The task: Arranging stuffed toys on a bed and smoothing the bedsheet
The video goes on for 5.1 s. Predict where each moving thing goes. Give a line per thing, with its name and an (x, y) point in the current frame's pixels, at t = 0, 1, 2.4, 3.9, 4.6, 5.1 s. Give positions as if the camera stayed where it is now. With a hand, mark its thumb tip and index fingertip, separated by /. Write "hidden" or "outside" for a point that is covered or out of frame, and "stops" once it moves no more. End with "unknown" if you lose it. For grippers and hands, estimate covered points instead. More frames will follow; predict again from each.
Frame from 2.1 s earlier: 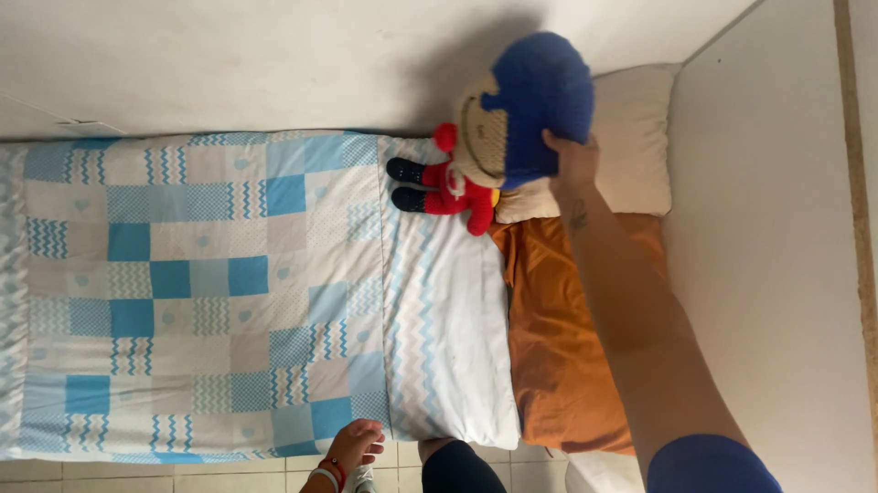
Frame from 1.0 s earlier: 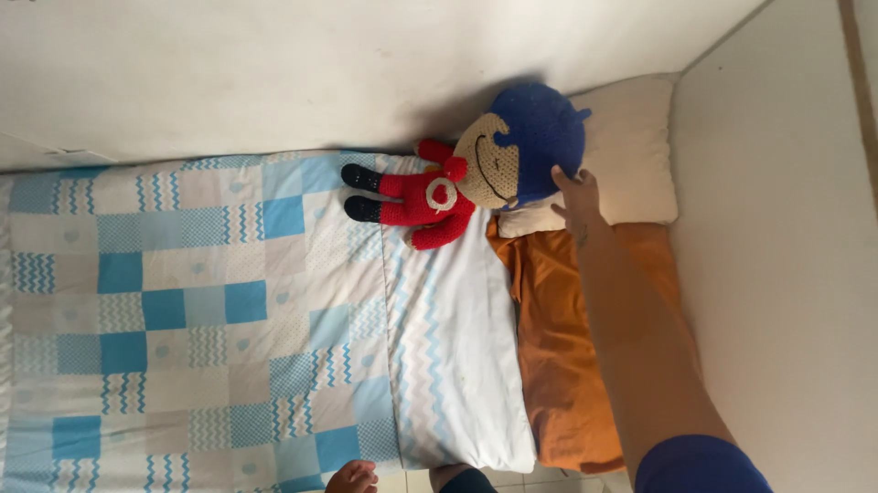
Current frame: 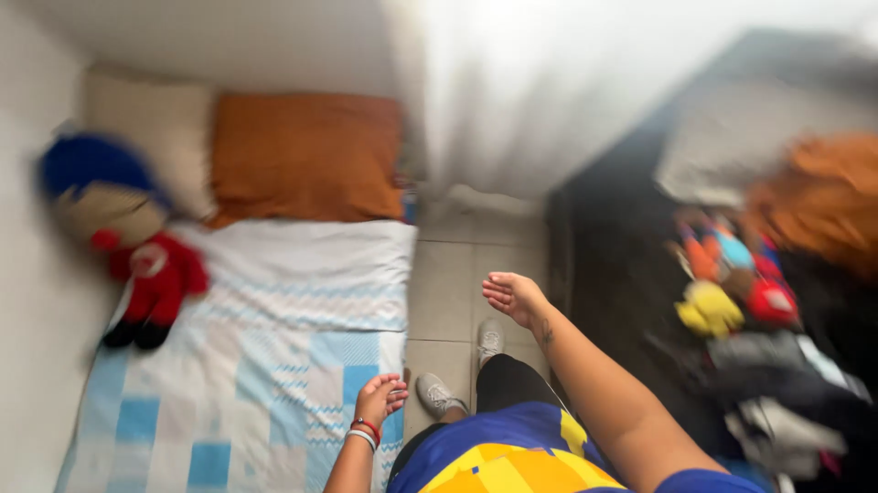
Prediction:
yellow-haired crochet doll in orange: (705, 285) (705, 285) (664, 299) (619, 480) outside outside
brown Taz plush in turquoise shirt: (733, 253) (733, 253) (680, 244) (605, 384) (430, 404) (335, 449)
crochet Spider-Man doll: (768, 285) (768, 285) (827, 312) (650, 424) (479, 429) (375, 453)
blue crochet Sonic doll: hidden outside outside outside (728, 475) (460, 354)
dark brown and cream crochet doll: hidden hidden outside outside outside (485, 395)
left hand: (395, 380)/(399, 376) (635, 348)/(626, 345) (680, 257)/(683, 267) (633, 428)/(626, 438) (457, 475)/(444, 490) outside
right hand: (493, 278)/(490, 277) (734, 343)/(734, 340) (812, 339)/(823, 353) outside outside (497, 433)/(491, 403)

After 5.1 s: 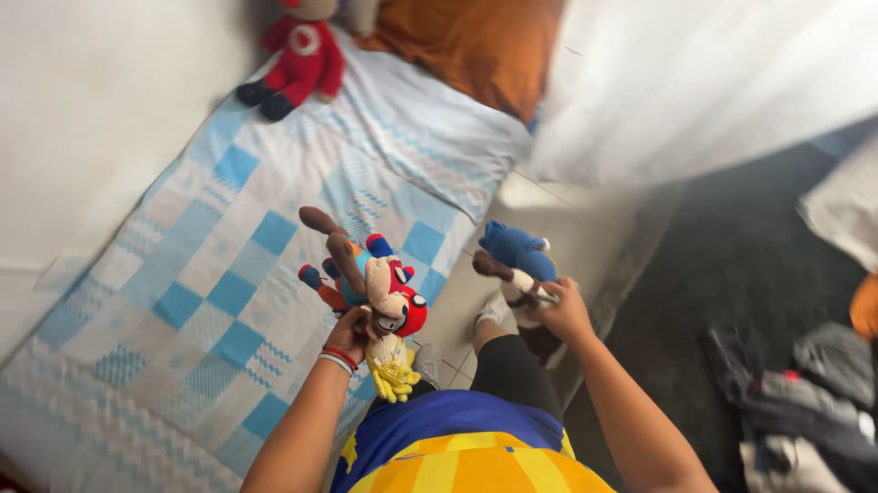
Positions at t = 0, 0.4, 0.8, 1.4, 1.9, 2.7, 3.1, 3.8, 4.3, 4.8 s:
yellow-haired crochet doll in orange: (377, 342) (393, 275) (390, 184) (381, 128) (392, 76) outside outside stops
brown Taz plush in turquoise shirt: (368, 274) (369, 229) (329, 91) stops
crochet Spider-Man doll: (402, 290) (401, 229) (373, 149) stops
blue crochet Sonic doll: (519, 251) (450, 117) (418, 111) (418, 111) (418, 111) (418, 111) (418, 111) (415, 115) (350, 3) (362, 10)
dark brown and cream crochet doll: (521, 294) (443, 165) (384, 120) stops
left hand: (369, 313)/(365, 316) (378, 242)/(371, 246) (370, 157)/(378, 172) (353, 141)/(342, 126) (365, 113)/(356, 110) (432, 150)/(436, 153) (426, 157)/(423, 164) (447, 153)/(437, 167) (425, 164)/(426, 170) (409, 158)/(408, 161)
right hand: (529, 313)/(536, 289) (443, 173)/(455, 139) (465, 146)/(461, 129) (406, 104)/(405, 94) (409, 37)/(409, 25) outside (413, 1)/outside (423, 103)/(403, 97) outside outside

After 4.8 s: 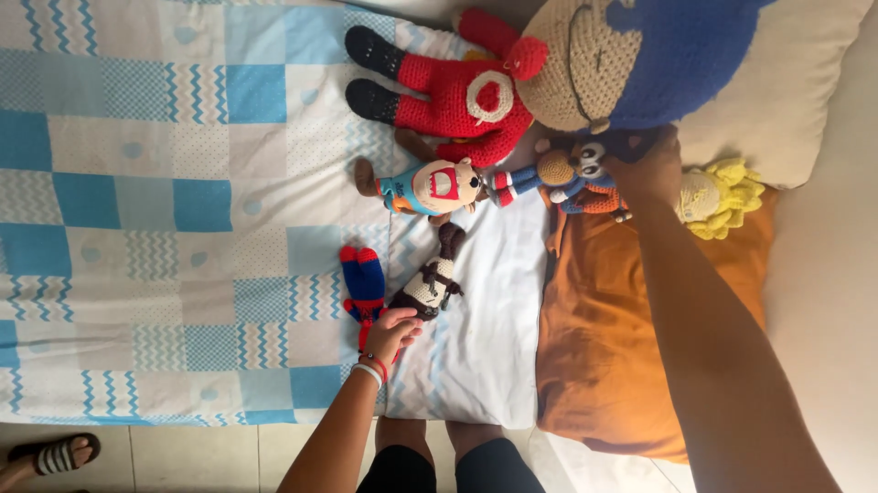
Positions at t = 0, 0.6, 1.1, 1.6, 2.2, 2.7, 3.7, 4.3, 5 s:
brown Taz plush in turquoise shirt: (428, 188) (420, 187) (434, 241) (649, 287) (768, 278) (784, 283) stops
dark brown and cream crochet doll: (431, 279) (431, 279) (431, 279) (431, 279) (431, 279) (431, 279) (443, 309) (467, 318) (483, 315)
left hand: (415, 321)/(416, 311) (402, 333)/(402, 322) (358, 278)/(373, 253) (553, 304)/(565, 273) (491, 378)/(497, 366) (389, 349)/(379, 343) (437, 356)/(395, 309) (462, 361)/(436, 317) (480, 358)/(448, 325)
right hand: (603, 160)/(654, 135) (456, 216)/(444, 159) (469, 262)/(464, 212) (675, 309)/(678, 269) (799, 295)/(794, 255) (694, 346)/(663, 300) (437, 299)/(449, 304) (451, 304)/(457, 310) (479, 294)/(469, 306)

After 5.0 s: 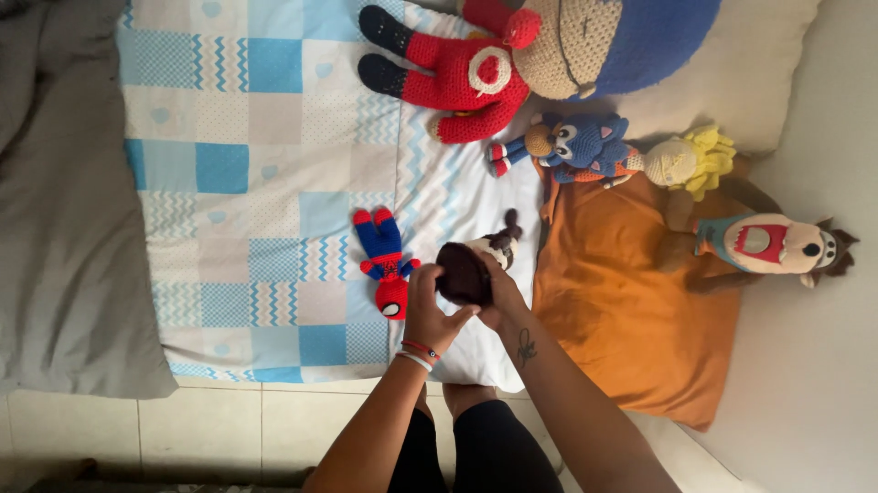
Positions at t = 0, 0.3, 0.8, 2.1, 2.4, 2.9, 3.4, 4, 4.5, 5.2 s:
crochet Spider-Man doll: (386, 266) (386, 266) (386, 266) (386, 266) (386, 266) (386, 266) (386, 266) (386, 266) (396, 266) (576, 222)
dark brown and cream crochet doll: (476, 264) (480, 267) (510, 227) (562, 234) (784, 150) (821, 140) (809, 86) (801, 93) stops
left hand: (473, 304)/(444, 272) (476, 302)/(446, 258) (491, 305)/(457, 269) (577, 243)/(572, 234) (498, 278)/(504, 274) (453, 338)/(460, 332) (438, 334)/(447, 329) (406, 322)/(397, 317) (416, 285)/(388, 288) (495, 304)/(501, 303)
right hand: (473, 244)/(463, 258) (474, 247)/(464, 262) (490, 250)/(532, 222) (594, 252)/(622, 221) (816, 171)/outside (857, 144)/outside (853, 93)/outside (824, 106)/outside (494, 267)/(515, 234) (576, 248)/(606, 208)

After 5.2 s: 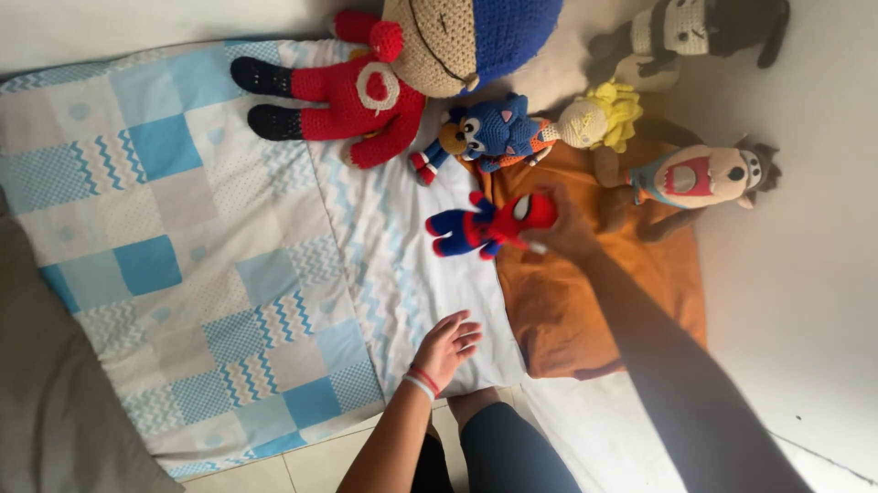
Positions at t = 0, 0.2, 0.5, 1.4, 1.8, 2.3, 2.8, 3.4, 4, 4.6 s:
crochet Spider-Man doll: (494, 226) (498, 193) (489, 194) (480, 186) stops
left hand: (457, 319)/(466, 313) (407, 366)/(412, 362) (382, 388)/(386, 384) outside outside outside outside outside outside outside
right hand: (514, 242)/(531, 193) (524, 194)/(535, 155) (516, 190)/(533, 141) outside/(387, 481) outside outside outside outside outside outside

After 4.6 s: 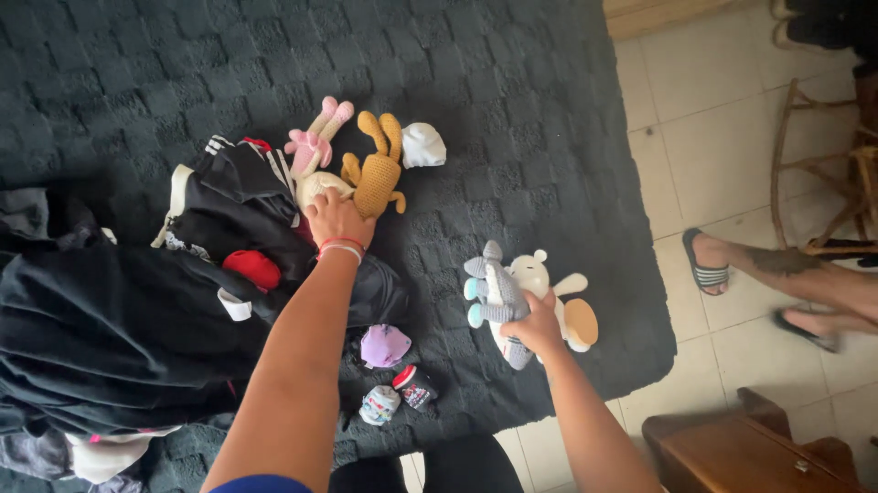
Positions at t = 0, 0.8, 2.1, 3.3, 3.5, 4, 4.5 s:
gray crochet shark: (501, 304) outside outside outside outside outside outside
white crochet bear: (542, 288) (468, 409) outside outside stops
mustard crochet animal: (376, 171) (386, 389) outside outside outside outside hidden
small pink doll with cream head: (317, 162) (364, 346) hidden outside stops
left hand: (371, 218)/(350, 211) (378, 448)/(362, 414) outside outside outside outside unknown
right hand: (496, 337)/(517, 293) outside/(515, 468) outside outside outside outside outside

